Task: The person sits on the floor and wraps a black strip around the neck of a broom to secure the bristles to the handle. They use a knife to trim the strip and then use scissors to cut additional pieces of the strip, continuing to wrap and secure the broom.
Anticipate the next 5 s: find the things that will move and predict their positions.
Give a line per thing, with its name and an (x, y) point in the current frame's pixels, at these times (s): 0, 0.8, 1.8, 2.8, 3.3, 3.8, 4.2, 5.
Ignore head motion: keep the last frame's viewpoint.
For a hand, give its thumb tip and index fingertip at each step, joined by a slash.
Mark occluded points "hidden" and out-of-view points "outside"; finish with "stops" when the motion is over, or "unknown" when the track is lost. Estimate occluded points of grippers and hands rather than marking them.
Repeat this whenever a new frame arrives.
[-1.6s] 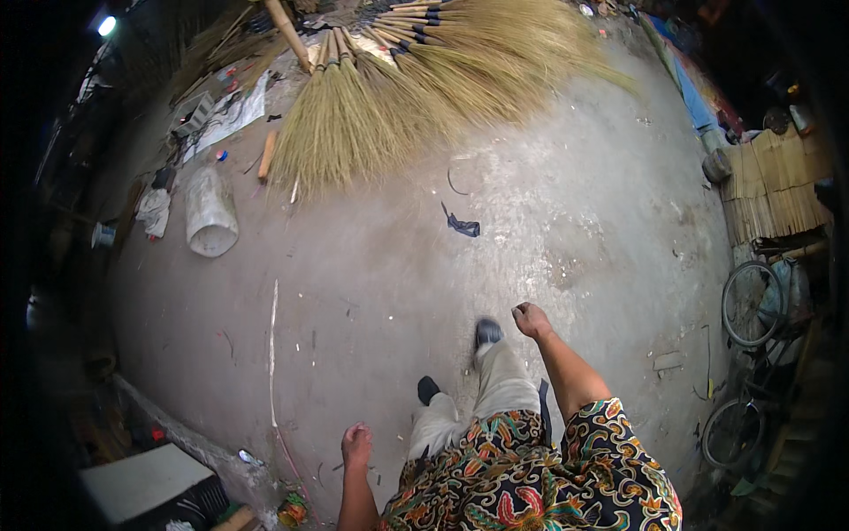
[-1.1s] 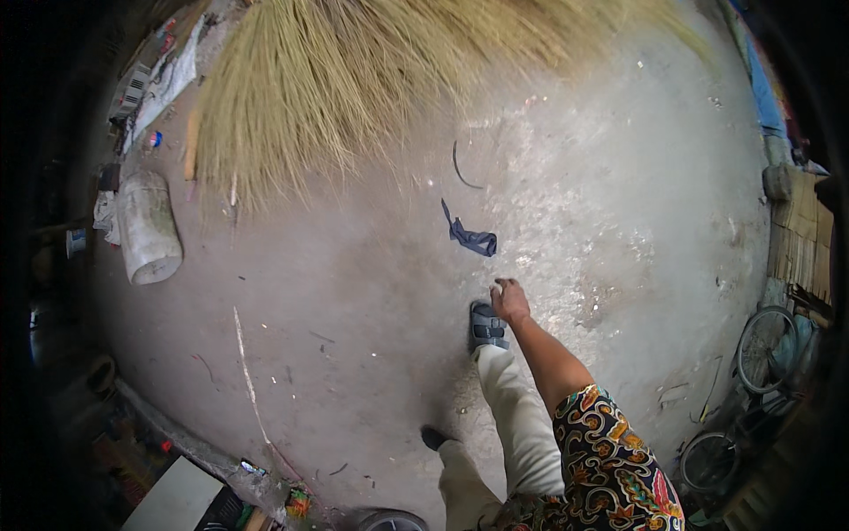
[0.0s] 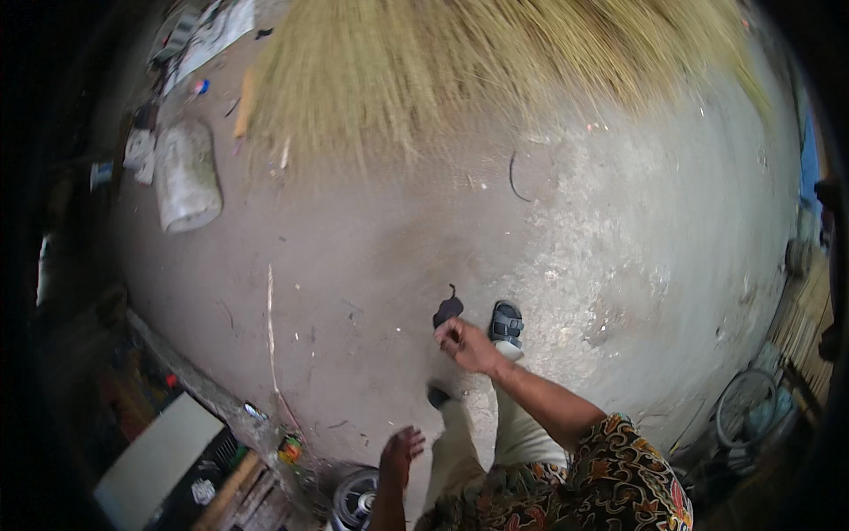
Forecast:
black rubber strip: (448, 311) (153, 352) (79, 149) hidden hidden hidden hidden hidden
left hand: (400, 433)/(412, 428) (127, 324)/(130, 299) (75, 149)/(83, 138) unknown
right hand: (443, 340)/(439, 334) (187, 373)/(175, 335) (81, 153)/(83, 143) unknown

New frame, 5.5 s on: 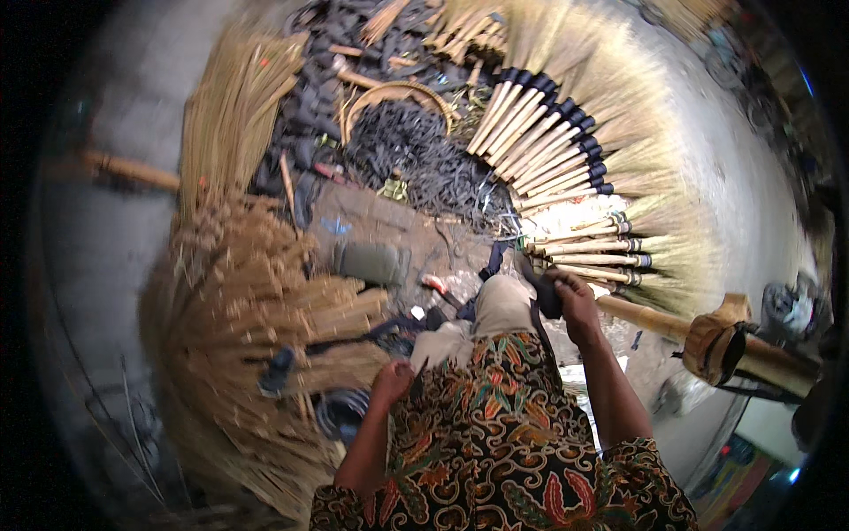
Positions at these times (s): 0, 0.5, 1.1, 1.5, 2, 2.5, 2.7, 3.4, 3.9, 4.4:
black rubber strip: (544, 289) (487, 280) (450, 253) (476, 277) (508, 264) (519, 263) (521, 261) (453, 334) (438, 399) (478, 298)
grass broom with bamboo handle: (624, 227) (624, 227) (624, 227) (624, 227) (624, 227) (626, 239) (619, 240) (592, 222) (493, 157) (505, 202)
left hand: (411, 366)/(405, 363) (374, 313)/(372, 316) (351, 207)/(345, 213) (317, 200)/(313, 204) (424, 149)/(422, 149) (461, 164)/(461, 163) (479, 176)/(480, 174) (485, 165)/(506, 147) (467, 145)/(481, 139) (466, 199)/(489, 189)
right hand: (555, 282)/(546, 274) (475, 296)/(482, 295) (440, 262)/(436, 267) (502, 258)/(494, 264) (531, 256)/(525, 266) (547, 237)/(538, 248) (540, 251)/(532, 251) (454, 333)/(462, 342) (457, 407)/(459, 401) (486, 311)/(504, 315)

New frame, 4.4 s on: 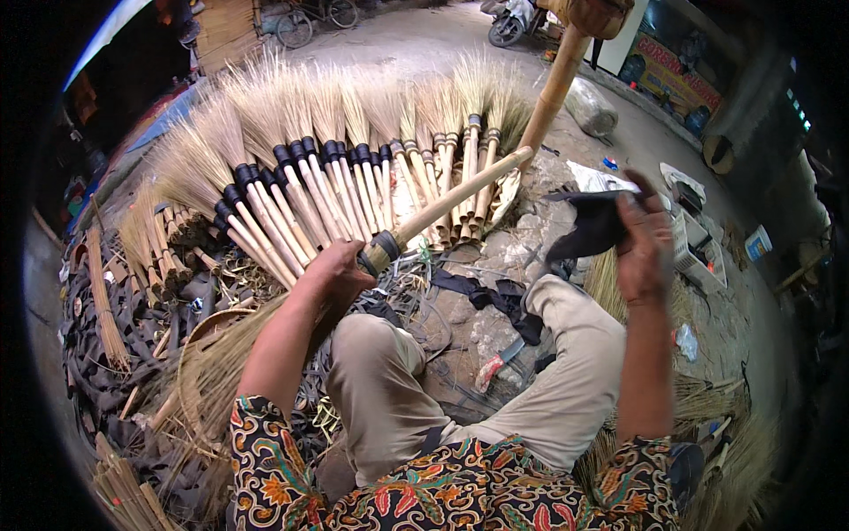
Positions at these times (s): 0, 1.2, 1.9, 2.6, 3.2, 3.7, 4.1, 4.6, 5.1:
black rubber strip: (590, 226) (444, 308) (443, 319) (440, 320) (438, 324) (434, 329) (433, 326) (449, 328) (457, 321)
grass broom with bamboo handle: (381, 252) (436, 286) (437, 280) (442, 283) (446, 282) (451, 273) (452, 267) (455, 249) (456, 236)
left hand: (371, 285)/(363, 248) (423, 341)/(414, 315) (424, 336)/(421, 305) (420, 335)/(416, 303) (422, 337)/(416, 304) (424, 325)/(421, 313) (422, 317)/(424, 322) (430, 314)/(438, 316) (430, 328)/(438, 322)
right hand: (624, 198)/(624, 171) (452, 295)/(452, 284) (454, 316)/(459, 307) (441, 333)/(439, 335) (437, 342)/(439, 345) (435, 352)/(441, 353) (432, 341)/(433, 332) (445, 324)/(442, 319) (451, 298)/(455, 294)

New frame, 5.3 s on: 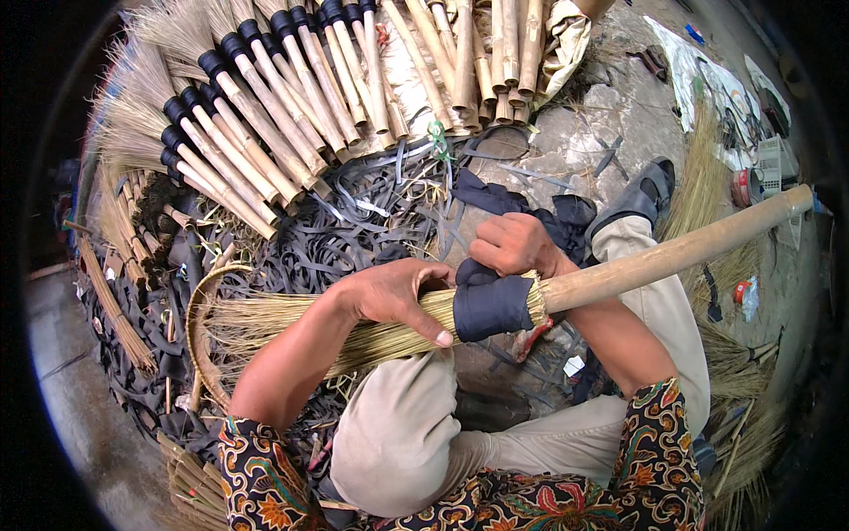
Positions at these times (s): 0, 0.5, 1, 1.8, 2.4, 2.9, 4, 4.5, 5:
black rubber strip: (491, 303) (471, 263) (553, 368) (552, 164) (481, 265) (471, 287) (482, 284) (470, 273) (463, 270)
grass broom with bamboo handle: (487, 309) (460, 268) (454, 269) (594, 249) (437, 205) (453, 268) (453, 271) (453, 260) (455, 259)
left hand: (448, 347)/(462, 300) (427, 313)/(412, 244) (390, 311)/(400, 238) (386, 311)/(449, 216) (399, 242)/(392, 198) (444, 302)/(427, 256) (439, 292)/(434, 265) (440, 288)/(429, 253) (432, 273)/(428, 250)
right hand: (482, 255)/(488, 251) (484, 336)/(476, 322) (735, 274)/(738, 204) (601, 232)/(572, 180) (531, 267)/(519, 267) (486, 287)/(486, 298) (506, 279)/(504, 289) (487, 272)/(488, 280) (474, 277)/(481, 283)

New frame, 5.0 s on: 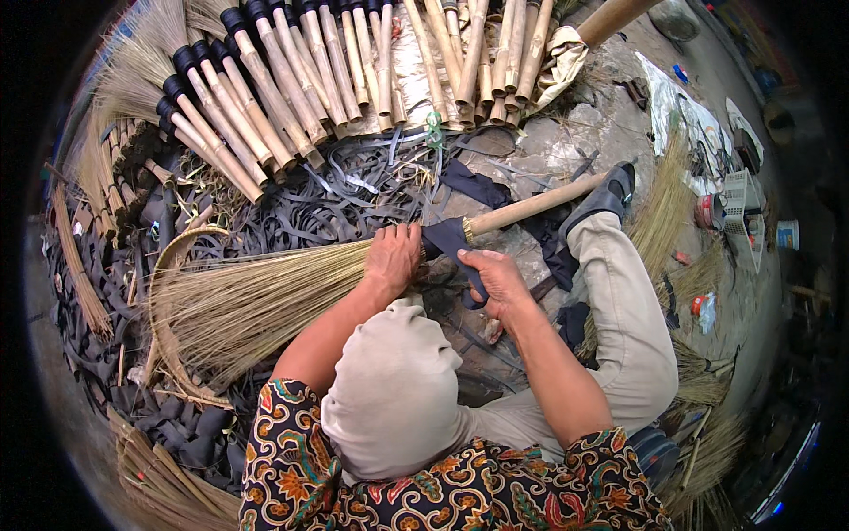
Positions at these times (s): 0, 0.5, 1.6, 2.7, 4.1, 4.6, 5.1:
black rubber strip: (451, 243) (449, 245) (446, 237) (468, 251) (449, 251) (461, 249) (458, 242)
left hand: (414, 250)/(414, 227) (412, 249)/(410, 232) (435, 267)/(444, 242) (437, 270)/(440, 233) (445, 271)/(454, 242) (442, 273)/(449, 234) (446, 267)/(438, 226)
right hand: (461, 249)/(466, 257) (466, 279)/(467, 285) (457, 251)/(457, 266) (487, 253)/(490, 264) (464, 251)/(461, 266) (481, 265)/(481, 270) (478, 252)/(479, 260)

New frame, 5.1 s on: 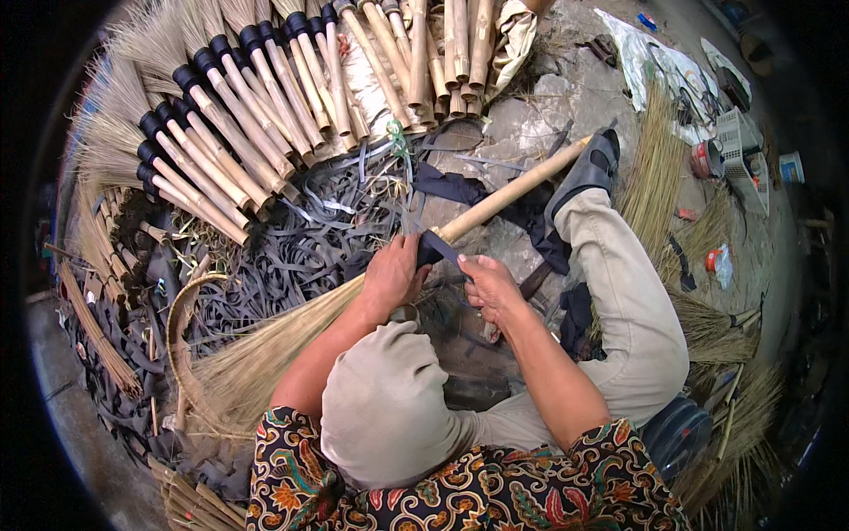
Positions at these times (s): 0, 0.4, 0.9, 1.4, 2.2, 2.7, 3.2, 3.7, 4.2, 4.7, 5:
grass broom with bamboo handle: (424, 251) (426, 254) (429, 260) (427, 256) (422, 253) (425, 253) (432, 269) (426, 256) stops
left hand: (432, 275)/(415, 235) (429, 283)/(412, 258) (438, 278)/(420, 235) (438, 277)/(422, 239) (430, 265)/(411, 230) (433, 275)/(416, 242) (444, 287)/(437, 272) (436, 277)/(421, 234) (436, 273)/(422, 241) stops
right hand: (458, 254)/(462, 262) (460, 268)/(461, 277) (450, 261)/(452, 277) (457, 270)/(456, 279) (451, 257)/(449, 271) (445, 255)/(445, 263) (455, 263)/(452, 274) (452, 261)/(450, 274) (450, 263)/(450, 274) (447, 258)/(446, 269) (446, 257)/(445, 268)

